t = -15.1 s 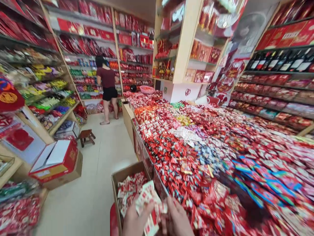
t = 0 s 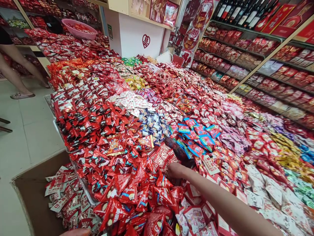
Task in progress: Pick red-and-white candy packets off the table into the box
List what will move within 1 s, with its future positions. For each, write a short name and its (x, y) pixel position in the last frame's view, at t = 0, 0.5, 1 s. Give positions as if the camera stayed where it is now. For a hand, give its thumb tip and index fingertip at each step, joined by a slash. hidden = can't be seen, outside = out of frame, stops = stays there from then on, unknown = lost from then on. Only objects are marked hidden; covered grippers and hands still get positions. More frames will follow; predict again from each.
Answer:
bunch of red-and-white candy packets: hidden (68, 222) (73, 217)
red-and-white candy packet: hidden (101, 198) (102, 191)
right hand: (169, 175)/(171, 176) (135, 177)/(135, 177) (115, 199)/(106, 192)

